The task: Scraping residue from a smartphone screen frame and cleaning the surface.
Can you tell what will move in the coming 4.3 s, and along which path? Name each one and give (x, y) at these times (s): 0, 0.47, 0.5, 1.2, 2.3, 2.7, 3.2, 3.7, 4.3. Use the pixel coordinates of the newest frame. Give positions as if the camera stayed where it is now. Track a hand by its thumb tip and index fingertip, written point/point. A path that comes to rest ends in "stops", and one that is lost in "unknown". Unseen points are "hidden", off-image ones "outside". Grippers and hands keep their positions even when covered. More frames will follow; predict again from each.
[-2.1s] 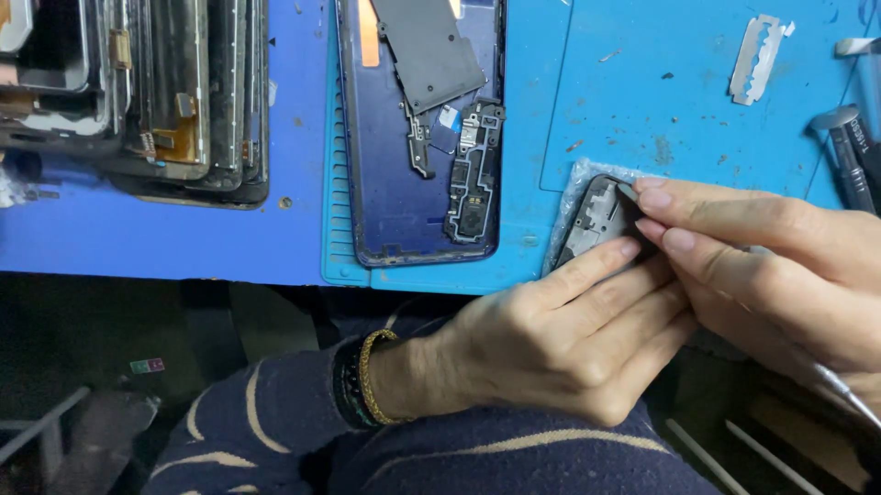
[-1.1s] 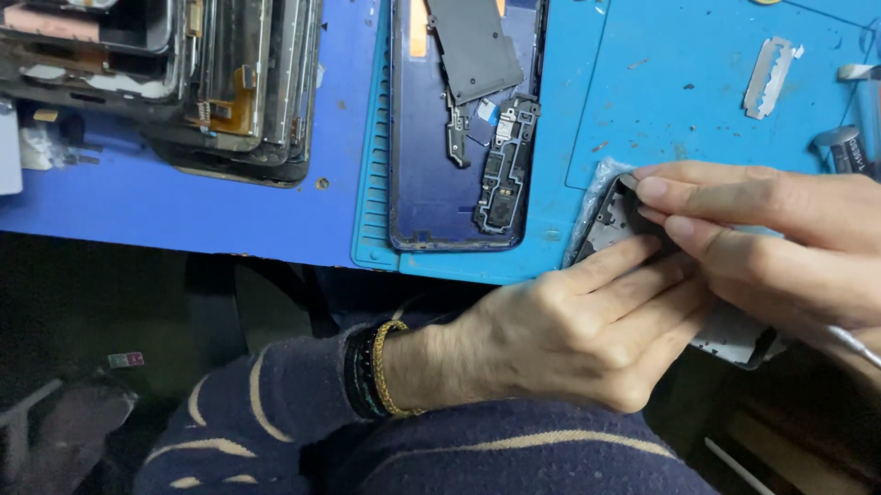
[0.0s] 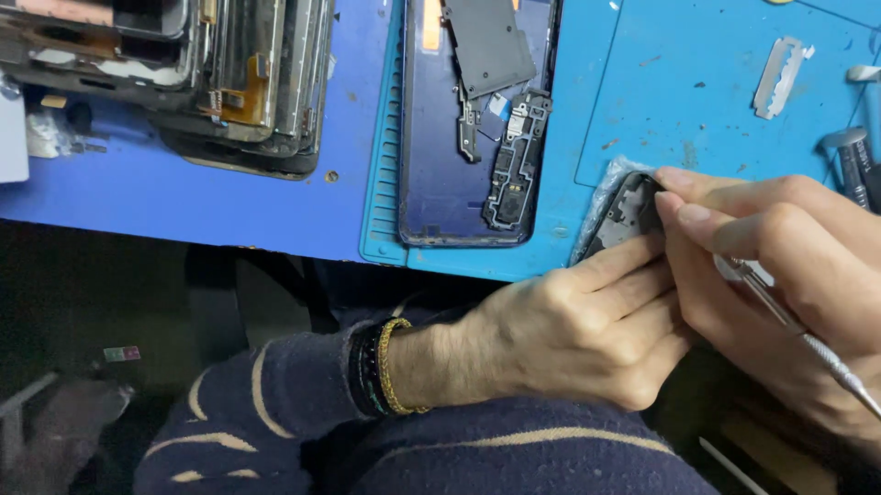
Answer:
metal scraper spatula: (785, 316) (838, 295) (824, 298) (802, 347) (791, 328) (796, 335) (788, 329) (803, 322) (815, 319)
left hand: (664, 330)/(675, 294) (679, 340)/(694, 295) (680, 341)/(698, 296) (684, 332)/(696, 295) (676, 333)/(691, 291) (673, 336)/(690, 297) (669, 333)/(677, 301) (671, 334)/(672, 302) (688, 334)/(692, 297)
right hand: (667, 234)/(696, 222) (711, 230)/(748, 228) (721, 224)/(754, 226) (708, 273)/(711, 244) (680, 285)/(670, 231) (695, 277)/(692, 224) (674, 262)/(686, 226) (683, 242)/(717, 229) (692, 239)/(731, 232)

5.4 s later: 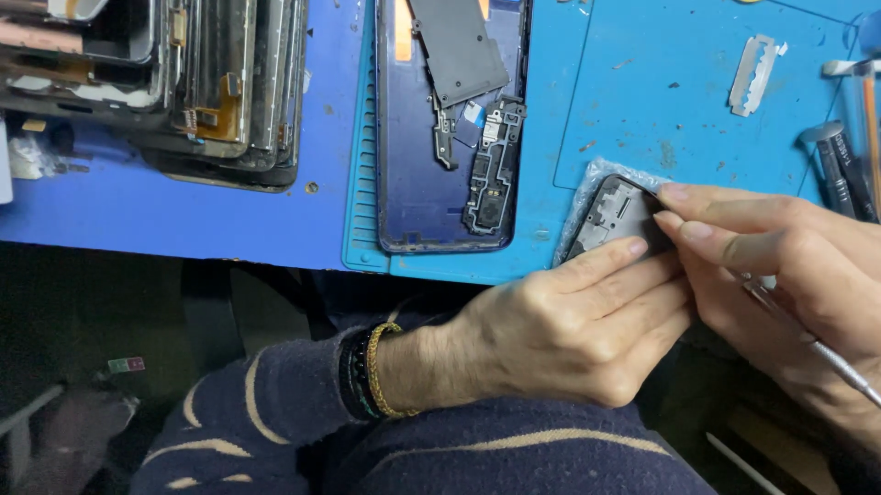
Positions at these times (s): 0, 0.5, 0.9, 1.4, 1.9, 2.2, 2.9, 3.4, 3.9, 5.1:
smartphone screen frame: (661, 268) (663, 269) (657, 268) (660, 247) (685, 233) (692, 237) (668, 248) (660, 255) (643, 261) (673, 262)
bubble wrap sleeve: (662, 258) (665, 259) (659, 258) (663, 237) (697, 222) (704, 228) (674, 241) (664, 246) (648, 252) (681, 253)
metal scraper spatula: (785, 316) (771, 334) (779, 327) (817, 321) (868, 338) outside (847, 323) (813, 327) (775, 308) hidden
left hand: (661, 328)/(671, 291) (659, 328)/(666, 295) (650, 325)/(661, 290) (653, 330)/(677, 291) (685, 327)/(718, 303) (680, 336)/(721, 309) (655, 322)/(679, 285) (647, 313)/(668, 279) (634, 314)/(650, 281) (693, 368)/(718, 315)
right hand: (670, 241)/(700, 234) (674, 252)/(679, 218) (681, 267)/(675, 222) (681, 210)/(702, 203) (720, 228)/(740, 213) (739, 247)/(750, 227) (689, 217)/(712, 220) (678, 235)/(683, 221) (648, 229)/(661, 212) (825, 239)/(789, 232)

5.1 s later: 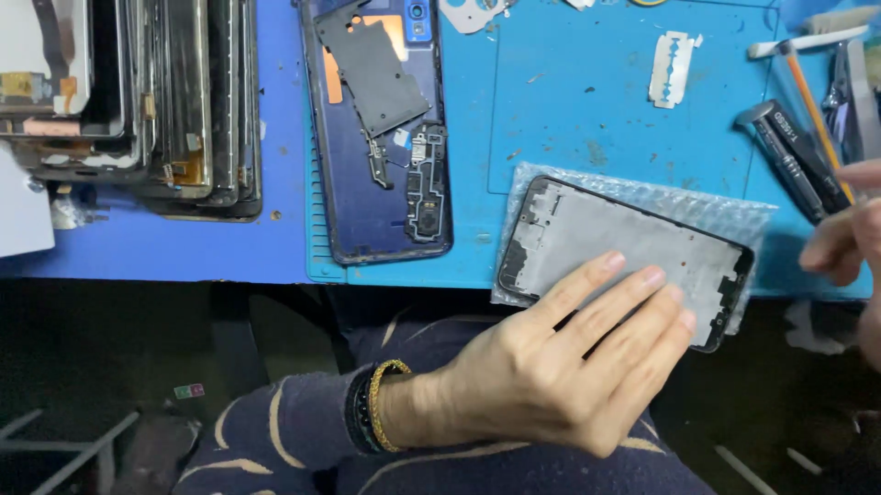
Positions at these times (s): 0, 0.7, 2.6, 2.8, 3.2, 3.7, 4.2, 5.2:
smartphone screen frame: (626, 261) (658, 334) hidden hidden hidden hidden hidden hidden
bubble wrap sleeve: (633, 252) (681, 319) hidden hidden hidden hidden hidden hidden
metal scraper spatula: hidden (780, 199) (852, 175) (852, 175) (852, 175) hidden hidden (847, 110)
crumpled white cloth: hidden hidden hidden (869, 284) (735, 230) (734, 114) (712, 113) (866, 152)
pile of screwdrivers, tweezers and brushes: (826, 131) (826, 131) (826, 131) (826, 131) (826, 131) (826, 131) (826, 131) outside
left hand: (656, 365)/(675, 310) (690, 353)/(745, 318) unknown
right hand: (858, 210)/(820, 206) (827, 241)/(815, 231) unknown

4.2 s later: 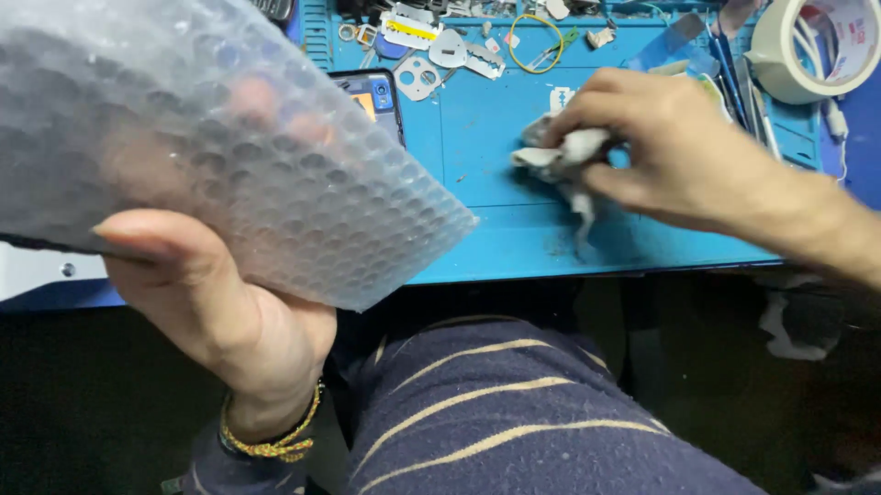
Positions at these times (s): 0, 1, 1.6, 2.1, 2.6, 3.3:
smartphone screen frame: hidden hidden hidden hidden (222, 210) (175, 200)
bubble wrap sleeve: hidden hidden hidden hidden (238, 151) (209, 153)
metal scraper spatula: hidden (668, 153) (723, 179) stops
crumpled white cloth: (567, 162) (683, 178) (779, 134) (670, 155) (650, 197) (803, 447)
pile of screwdrivers, tweezers and brushes: (736, 103) (729, 111) (785, 85) stops
right hand: (596, 184)/(569, 147) (673, 197)/(718, 170) (749, 128)/(776, 108) (684, 243)/(662, 221) (705, 279)/(686, 258) (837, 436)/(791, 411)

